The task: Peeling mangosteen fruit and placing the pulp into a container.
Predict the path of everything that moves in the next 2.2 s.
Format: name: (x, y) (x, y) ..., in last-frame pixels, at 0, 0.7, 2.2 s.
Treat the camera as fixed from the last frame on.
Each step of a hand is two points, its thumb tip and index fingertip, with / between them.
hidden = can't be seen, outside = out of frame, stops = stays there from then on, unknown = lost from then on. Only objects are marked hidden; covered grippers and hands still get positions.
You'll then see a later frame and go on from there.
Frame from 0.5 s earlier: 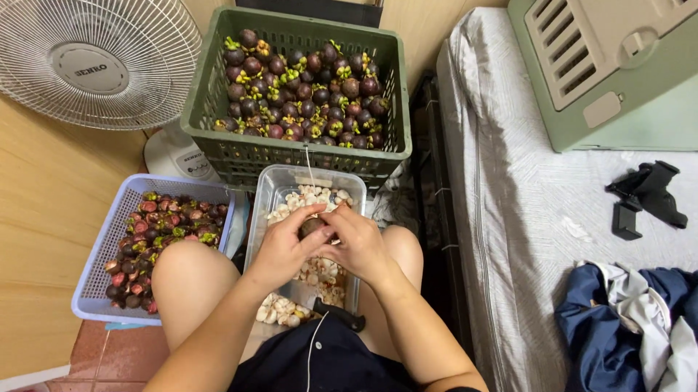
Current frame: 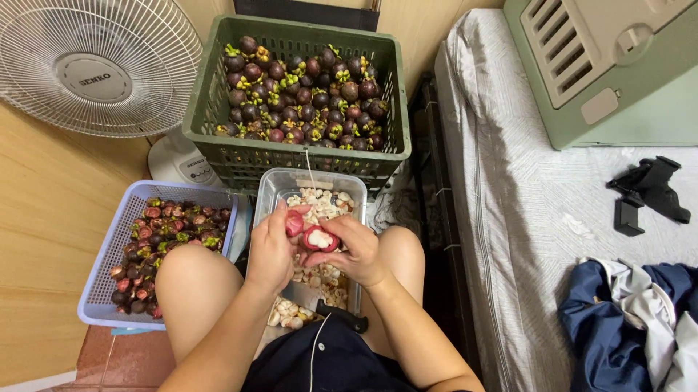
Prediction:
purple mangosteen: (317, 237) (264, 220) (276, 209)
black-handled knife: (326, 308) (312, 302) (355, 290)
left hand: (284, 205)/(311, 210) (243, 216)/(264, 206) (292, 218)/(280, 194)
right hand: (309, 266)/(321, 221) (310, 320)/(320, 264) (341, 286)/(336, 260)

